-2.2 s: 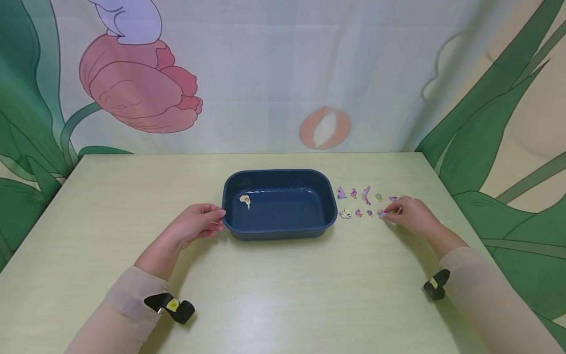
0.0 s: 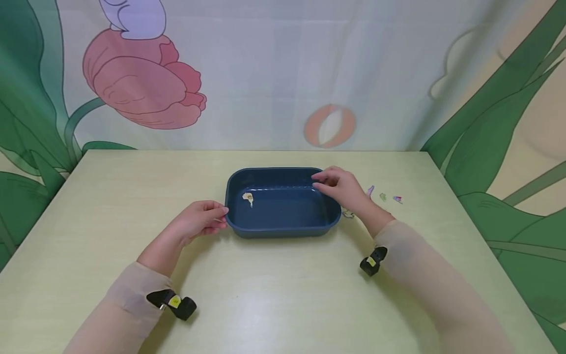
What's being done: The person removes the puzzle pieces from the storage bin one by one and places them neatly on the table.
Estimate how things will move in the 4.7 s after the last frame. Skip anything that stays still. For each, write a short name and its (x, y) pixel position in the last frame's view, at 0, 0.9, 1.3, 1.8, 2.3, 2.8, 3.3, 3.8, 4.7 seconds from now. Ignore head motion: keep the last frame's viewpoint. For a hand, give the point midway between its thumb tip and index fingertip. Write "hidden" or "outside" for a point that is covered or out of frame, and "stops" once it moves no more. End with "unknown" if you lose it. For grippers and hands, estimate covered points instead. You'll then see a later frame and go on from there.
cream puzzle piece with a thin tail: (249, 199) (249, 199) (249, 199) (249, 199) (245, 202) (247, 211) (248, 212) (253, 216) (284, 203)
right hand: (311, 182) (266, 180) (256, 184) (253, 199) (253, 203) (255, 208) (259, 208) (265, 210) (294, 200)

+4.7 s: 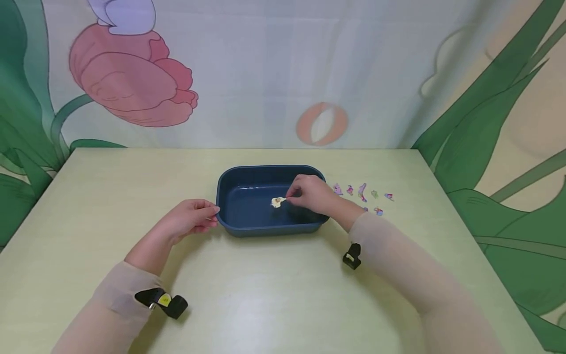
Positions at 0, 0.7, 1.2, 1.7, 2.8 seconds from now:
cream puzzle piece with a thin tail: (278, 202) (316, 195) (347, 196) (363, 198) (390, 207)
right hand: (288, 198) (325, 194) (351, 197) (367, 198) (390, 209)

